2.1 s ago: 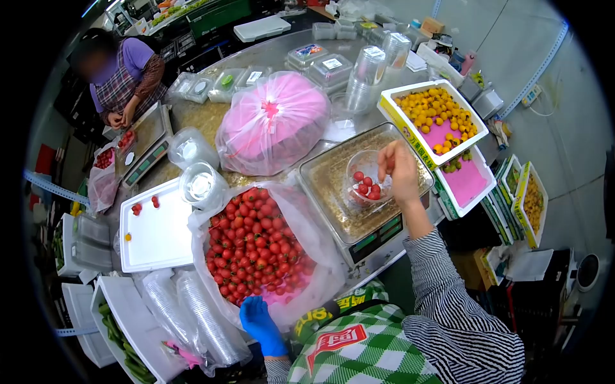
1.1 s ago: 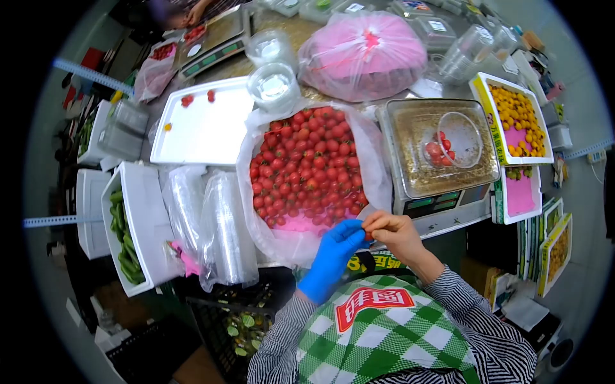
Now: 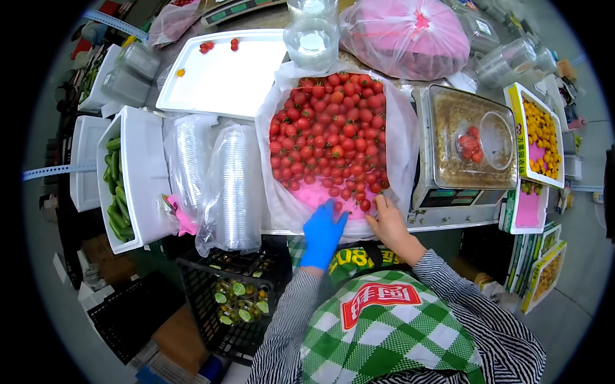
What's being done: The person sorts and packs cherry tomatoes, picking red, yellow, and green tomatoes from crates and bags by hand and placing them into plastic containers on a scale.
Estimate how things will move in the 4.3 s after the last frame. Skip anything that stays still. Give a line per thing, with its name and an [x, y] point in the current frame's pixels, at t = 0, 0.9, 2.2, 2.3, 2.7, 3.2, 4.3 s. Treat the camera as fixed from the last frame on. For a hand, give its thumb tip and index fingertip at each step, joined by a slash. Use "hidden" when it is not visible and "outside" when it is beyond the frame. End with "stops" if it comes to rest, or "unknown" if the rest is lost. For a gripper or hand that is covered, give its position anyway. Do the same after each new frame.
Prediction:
handful of red cherry tomatoes: hidden [339, 208] [328, 222] [323, 212] [316, 215] [324, 224] [316, 214]
left hand: [342, 213]/[331, 205] [339, 211]/[345, 202] [320, 208]/[330, 207] [327, 212]/[326, 209] [328, 215]/[318, 208] [317, 205]/[326, 203] [308, 203]/[316, 195]
right hand: [367, 216]/[373, 202] [359, 205]/[351, 206] [337, 210]/[335, 199] [337, 203]/[335, 191] [338, 196]/[334, 190] [333, 207]/[329, 198] [331, 191]/[324, 178]

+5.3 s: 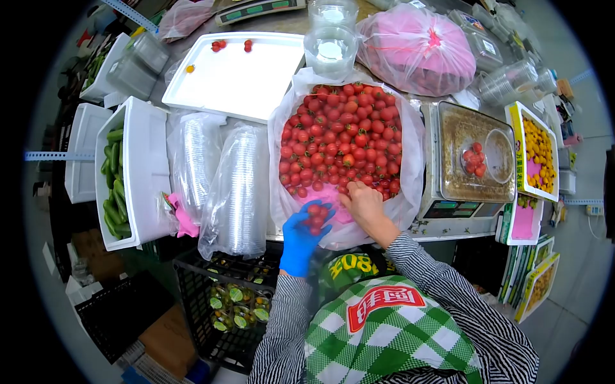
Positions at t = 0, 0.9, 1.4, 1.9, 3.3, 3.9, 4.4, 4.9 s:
handful of red cherry tomatoes: [316, 218] [323, 214] [319, 212] [350, 210] [492, 159] [516, 156] hidden hidden
few red cherry tomatoes: hidden hidden [347, 204] [377, 205] [521, 185] [525, 162] [516, 168] hidden
left hand: [305, 215]/[317, 201] [315, 199]/[327, 197] [313, 197]/[323, 195] [341, 193]/[350, 190] [499, 141]/[491, 140] [516, 157]/[519, 138] [516, 163]/[515, 159] [418, 240]/[402, 248]
right hand: [342, 197]/[351, 192] [351, 193]/[351, 180] [339, 192]/[336, 180] [371, 186]/[368, 195] [527, 178]/[519, 168] [532, 160]/[525, 147] [520, 171]/[515, 163] [471, 172]/[473, 158]

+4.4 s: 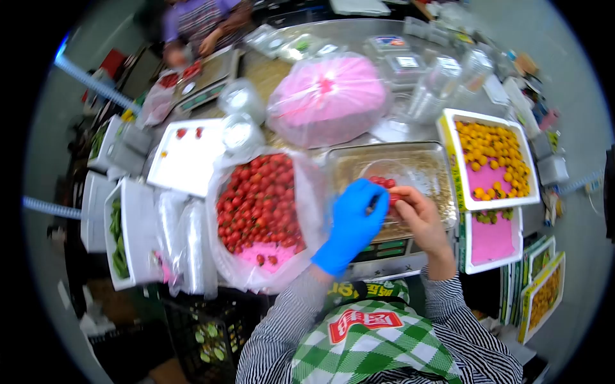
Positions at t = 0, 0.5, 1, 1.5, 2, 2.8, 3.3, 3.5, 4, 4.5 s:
handful of red cherry tomatoes: hidden hidden hidden [243, 255] [238, 252] [244, 264] [243, 253] [245, 256] [240, 266] [227, 278]
few red cherry tomatoes: hidden hidden hidden hidden hidden hidden [253, 260] [262, 253] [254, 266] [252, 241]
left hand: [384, 196]/[383, 192] [306, 285]/[297, 291] [247, 245]/[256, 245] [237, 241]/[247, 243] [229, 244]/[240, 241] [228, 249]/[247, 254] [240, 257]/[244, 249] [242, 257]/[244, 252] [245, 267]/[241, 257] [223, 268]/[229, 260]
right hand: [398, 203]/[390, 195] [314, 222]/[308, 210] [250, 235]/[252, 227] [239, 221]/[238, 211] [238, 213]/[235, 204] [233, 257]/[229, 246] [244, 242]/[245, 258] [253, 244]/[260, 255] [244, 263]/[243, 257] [248, 237]/[249, 231]

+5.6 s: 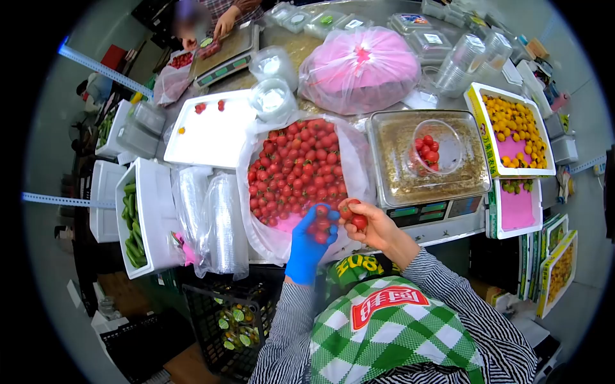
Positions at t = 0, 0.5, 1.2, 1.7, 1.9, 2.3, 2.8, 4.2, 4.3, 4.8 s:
handful of red cherry tomatoes: [320, 225] [428, 152] [452, 135] hidden hidden hidden hidden hidden hidden hidden
few red cherry tomatoes: [354, 217] [476, 149] hidden hidden hidden hidden hidden hidden hidden hidden
left hand: [308, 209]/[325, 206] [436, 140]/[428, 135] [454, 127]/[450, 127] [413, 140]/[415, 128] [399, 146]/[401, 140] [408, 165]/[410, 159] [380, 193]/[385, 189] [316, 193]/[332, 193] [315, 195]/[330, 194] [323, 214]/[333, 199]
right hand: [353, 205]/[344, 207] [466, 148]/[468, 137] [467, 132]/[466, 126] [465, 249]/[466, 249] [461, 268]/[462, 265] [467, 228]/[469, 236] [436, 153]/[430, 148] [361, 191]/[351, 192] [354, 196]/[346, 188] [363, 200]/[351, 202]

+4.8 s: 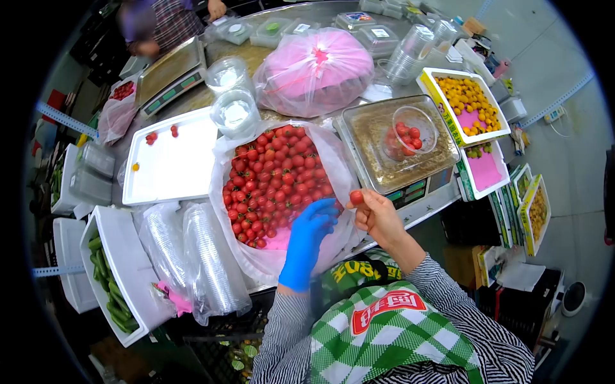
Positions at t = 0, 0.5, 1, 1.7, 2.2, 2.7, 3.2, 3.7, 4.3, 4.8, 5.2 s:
pair of red cherry tomatoes: [337, 206] [306, 241] [333, 197] [356, 192] [355, 197] [349, 207] [336, 196] [362, 73] [388, 85] stops
left hand: [331, 216]/[333, 199] [310, 224]/[318, 223] [353, 168]/[362, 172] [373, 157]/[380, 162] [366, 165]/[375, 168] [355, 178]/[365, 178] [337, 171]/[346, 171] [399, 54]/[396, 57] [411, 80]/[404, 76] [472, 125]/[469, 115] [476, 129]/[468, 124]
right hand: [364, 192]/[352, 198] [395, 274]/[390, 263] [452, 225]/[450, 221] [437, 127]/[437, 121] [410, 135]/[405, 132] [405, 123]/[405, 119] [395, 163]/[395, 150] [468, 157]/[466, 156] [496, 146]/[495, 146] [482, 129]/[478, 121] [476, 121]/[471, 119]

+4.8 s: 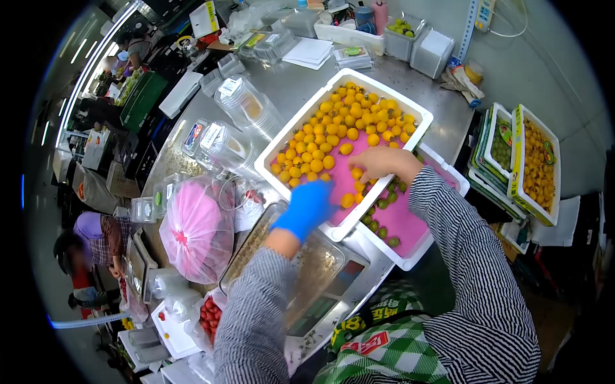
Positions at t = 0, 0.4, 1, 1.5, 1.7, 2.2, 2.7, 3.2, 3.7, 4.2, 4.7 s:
handful of yellow cherry tomatoes: [352, 199] [347, 190] [322, 187] [306, 199] [266, 233] [256, 291] stops
left hand: [337, 206]/[330, 187] [355, 192]/[348, 183] [303, 180]/[317, 165] [268, 200]/[283, 180] [222, 246]/[236, 223] [199, 338]/[205, 323] [204, 373]/[206, 362] [221, 333]/[222, 325] [251, 310]/[240, 302] [261, 297]/[248, 286] [242, 311]/[240, 307]
right hand: [365, 183]/[357, 169] [350, 178]/[349, 171] [324, 178]/[319, 168] [335, 159]/[333, 148] [292, 207]/[286, 208] [241, 294]/[233, 286] [365, 230]/[363, 227] [392, 240]/[389, 231] [390, 241]/[388, 234] stops

